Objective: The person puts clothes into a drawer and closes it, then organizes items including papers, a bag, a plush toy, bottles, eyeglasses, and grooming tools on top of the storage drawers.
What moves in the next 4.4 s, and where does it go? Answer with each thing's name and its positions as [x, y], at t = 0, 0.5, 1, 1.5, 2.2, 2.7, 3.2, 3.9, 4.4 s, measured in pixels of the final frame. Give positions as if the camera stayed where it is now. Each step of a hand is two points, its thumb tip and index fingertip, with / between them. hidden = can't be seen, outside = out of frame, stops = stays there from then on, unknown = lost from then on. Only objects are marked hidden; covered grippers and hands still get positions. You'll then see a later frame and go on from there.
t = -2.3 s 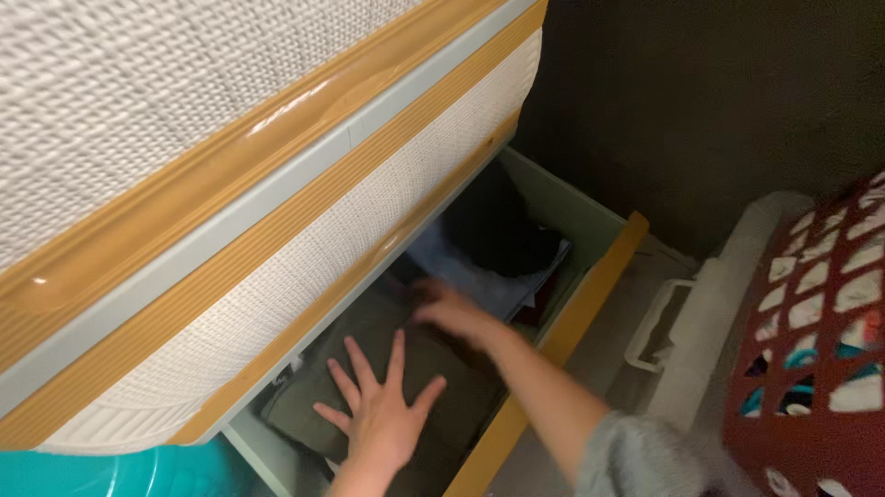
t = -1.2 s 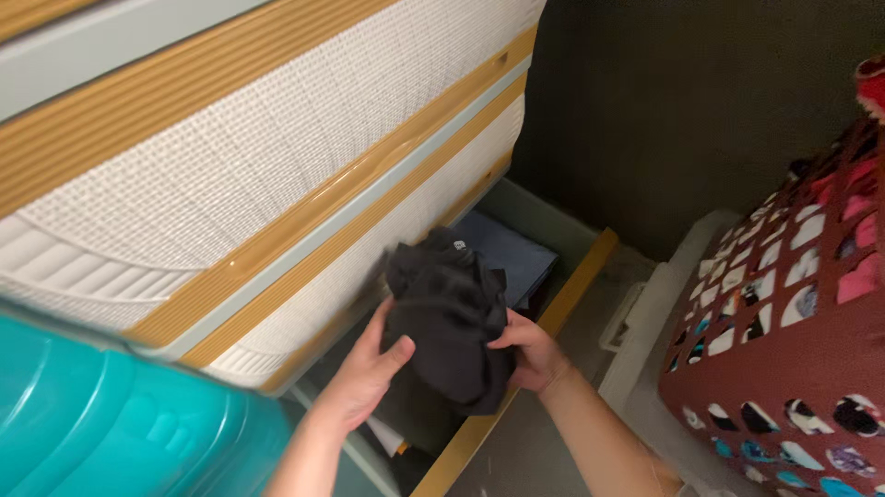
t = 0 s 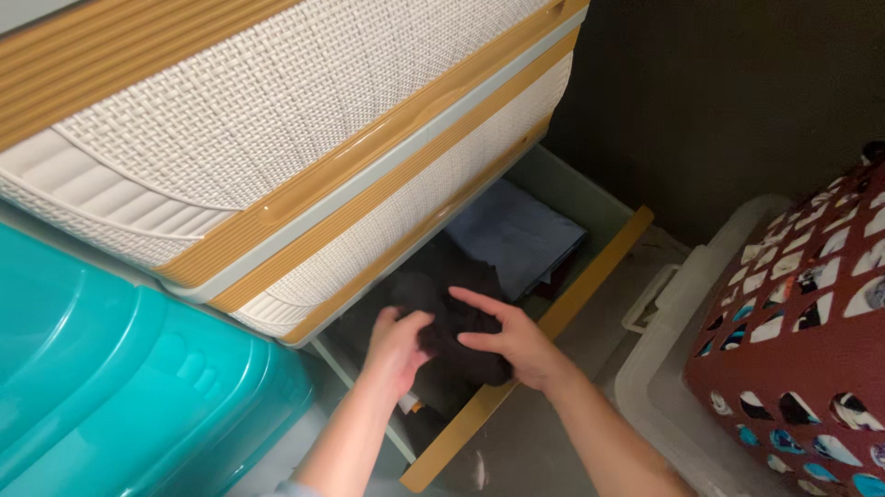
black garment: [449, 315] [449, 346] [488, 292] [518, 358] [538, 228] [510, 216] [510, 233] hidden hidden
plastic drawer with tan trim: [542, 318] [542, 318] [542, 318] [542, 318] [542, 318] [542, 318] [535, 330] [436, 275] [445, 276]
left hand: [427, 309]/[421, 299] [410, 335]/[422, 328] [469, 215]/[501, 228] [452, 309]/[424, 281] [437, 356]/[441, 290] [440, 348]/[445, 286] [441, 353]/[441, 293] [412, 372]/[424, 329] [415, 378]/[420, 346]
right hand: [464, 347]/[450, 295] [484, 362]/[488, 320] [563, 299]/[552, 301] [543, 342]/[530, 341] [565, 214]/[536, 203] [562, 206]/[538, 189] [545, 313]/[587, 311] [446, 285]/[448, 247] [487, 318]/[474, 296]

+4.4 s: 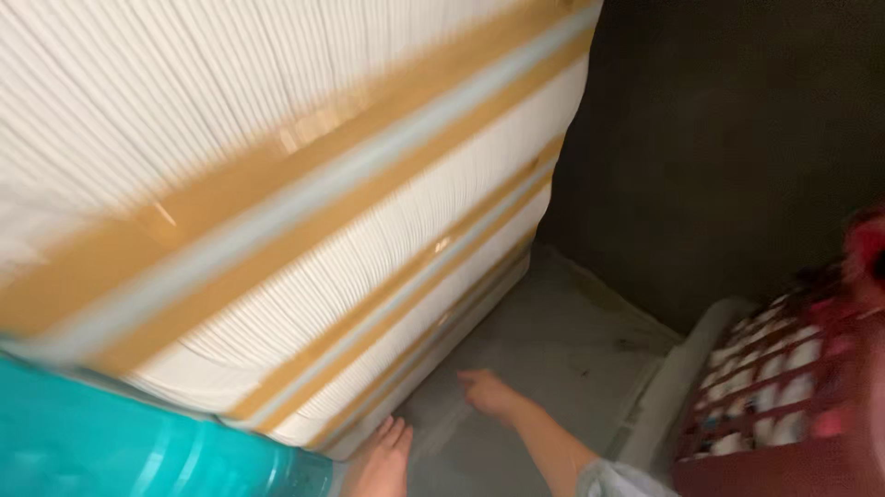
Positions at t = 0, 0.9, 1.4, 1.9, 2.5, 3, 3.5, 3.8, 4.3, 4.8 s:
left hand: [398, 462]/[404, 428] [28, 259]/[46, 149] unknown
right hand: [469, 399]/[458, 376] outside unknown

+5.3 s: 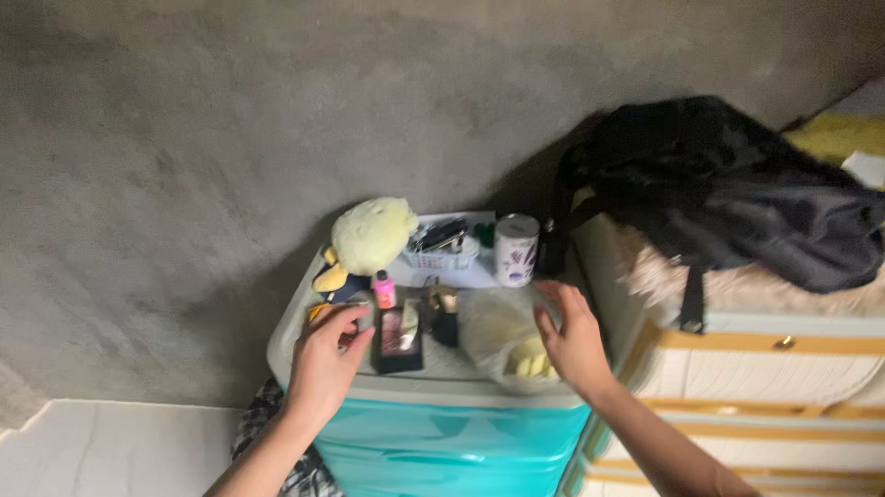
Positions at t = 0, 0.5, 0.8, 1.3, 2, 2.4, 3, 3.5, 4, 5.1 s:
patterned coin bank tin: [516, 250] [516, 250] [516, 250] [513, 270] [521, 273] [524, 279] [517, 268] [526, 257] [500, 217] [500, 217]
black spray perfume bottle: [552, 251] [552, 251] [552, 251] [547, 276] [549, 305] [548, 309] [553, 327] [557, 342] [553, 326] [530, 258]
dark perfume bottle with gold cap: [444, 315] [444, 315] [444, 315] [444, 315] [444, 315] [444, 315] [444, 315] [444, 315] [444, 315] [452, 293]
white handheld fan: hidden hidden hidden hidden hidden hidden [539, 251] [519, 259] [521, 261] [501, 254]
left hand: [370, 331]/[364, 307] [409, 270]/[412, 256] [456, 252]/[458, 234] [530, 285]/[532, 235] [528, 282]/[540, 245] [522, 274]/[533, 273] [530, 262]/[531, 247] [521, 263]/[518, 254] [521, 270]/[523, 248] [512, 246]/[502, 238]
right hand: [534, 308]/[538, 279] [491, 351]/[494, 303] [512, 323]/[535, 298] [544, 284]/[570, 257] [547, 312]/[562, 296] [539, 315]/[558, 295] [512, 297]/[533, 245] [534, 292]/[553, 248] [548, 331]/[566, 305] [460, 312]/[475, 305]

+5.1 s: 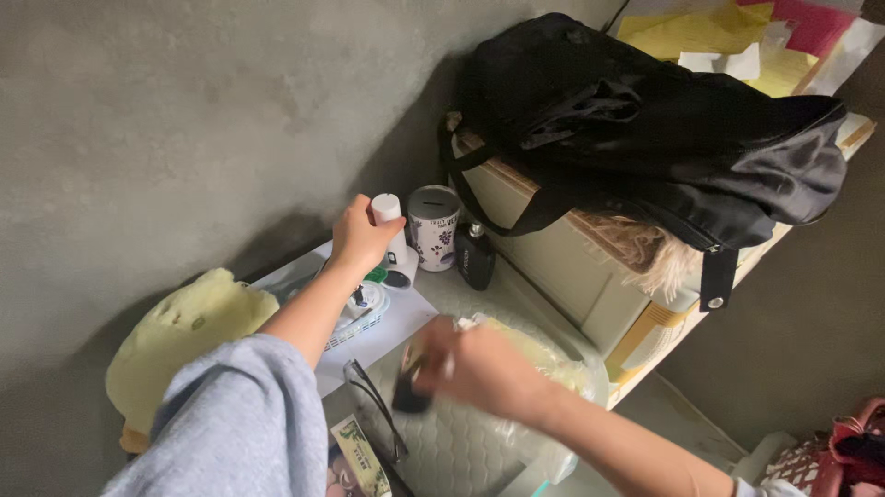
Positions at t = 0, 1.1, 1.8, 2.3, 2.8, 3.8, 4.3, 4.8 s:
dark perfume bottle with gold cap: [412, 384] [483, 268] [472, 295] [467, 267] [449, 268] [450, 255] stops
white handheld fan: [391, 237] [467, 256] [447, 241] [448, 293] [435, 305] [401, 298] [379, 294] [379, 294]
pale yellow plush toy: [187, 345] [187, 345] [187, 345] [187, 345] [187, 345] [187, 345] [121, 321] [104, 309]
left hand: [403, 220]/[379, 213] [447, 262]/[434, 236] [441, 271]/[426, 243] [423, 293]/[434, 286] [452, 298]/[436, 267] [298, 249]/[248, 211] [129, 299]/[135, 296] [164, 322]/[137, 294]
right hand: [420, 387]/[432, 359] [485, 271]/[487, 234] [478, 286]/[505, 268] [470, 259]/[473, 251] [443, 273]/[459, 262] [385, 277]/[395, 230] [222, 315]/[266, 260] [236, 297]/[244, 227]

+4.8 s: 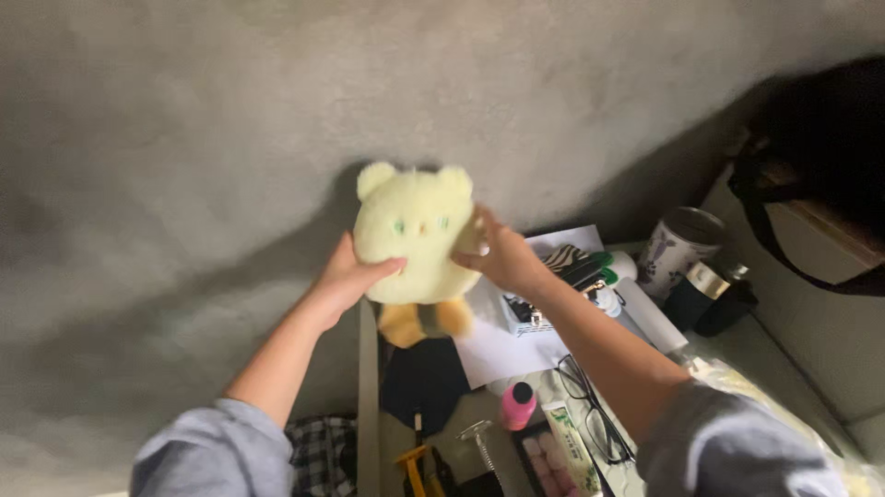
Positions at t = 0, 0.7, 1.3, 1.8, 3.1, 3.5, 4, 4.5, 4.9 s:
pale yellow plush toy: [416, 237] [400, 257] [401, 255] [413, 251] stops
light blue basket of accessories: [567, 287] [567, 287] [567, 287] [541, 288] [547, 319] stops
white sheet of paper: [526, 324] [522, 325] [505, 284] [495, 268] [599, 110] outside outside outside outside
left hand: [404, 261]/[378, 232] [377, 282]/[352, 254] [384, 280]/[357, 251] [391, 276]/[348, 226] [547, 96]/[530, 89] outside outside outside/[848, 81] [629, 181]/[619, 158]
right hand: [454, 260]/[476, 203] [510, 255]/[505, 250] [500, 226]/[503, 210] [504, 258]/[497, 252] [514, 285]/[529, 273] [799, 169]/[750, 181] outside outside outside

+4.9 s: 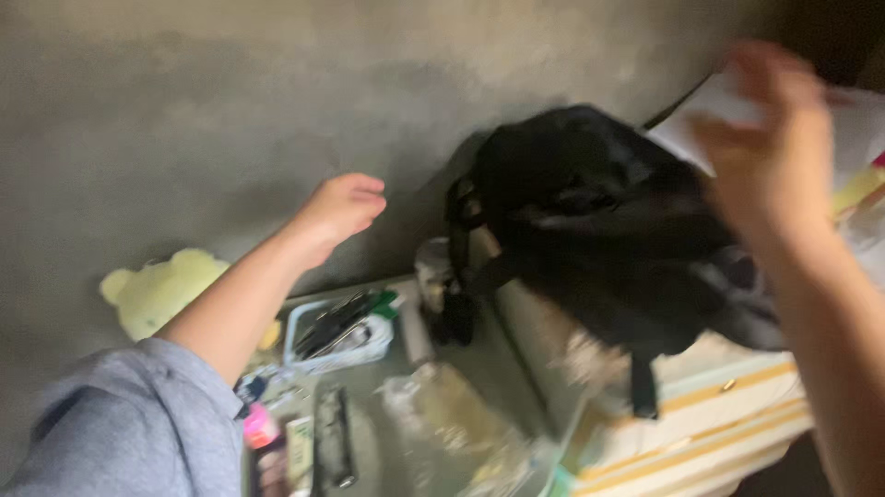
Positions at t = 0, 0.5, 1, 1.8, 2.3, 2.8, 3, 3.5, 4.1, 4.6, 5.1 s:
pale yellow plush toy: [173, 293] [173, 293] [173, 293] [247, 270] [270, 273] [282, 262] stops
light blue basket of accessories: [340, 331] [389, 296] [317, 277] [161, 259] [161, 259] [161, 259] [161, 259] [161, 259] [161, 259] [161, 259] hidden
clear beaded chain strap: [277, 387] [277, 387] [277, 387] [286, 355] [324, 284] [310, 272] [311, 271] [311, 271] [311, 271] [311, 271] hidden
navy blue cloth: [269, 389] [269, 389] [269, 389] [269, 389] [269, 389] [269, 389] [267, 372] [300, 379] [278, 338] [282, 310] [418, 273]
left hand: [371, 202]/[377, 186] [362, 303]/[367, 289] [323, 268]/[331, 257] [232, 281]/[236, 215] [249, 289]/[227, 221] [221, 295]/[221, 263] [221, 357]/[236, 339] [262, 352]/[262, 344] [239, 317]/[230, 308] [230, 324]/[243, 317] [376, 260]/[362, 274]
right hand: [688, 134]/[736, 77] [433, 330]/[456, 309] [398, 322]/[411, 313] [326, 355]/[327, 338] [342, 283]/[359, 281] [320, 275]/[332, 258] [272, 334]/[274, 324] [308, 351]/[300, 350] [247, 302]/[253, 310] [259, 301]/[272, 291] [437, 286]/[456, 296]

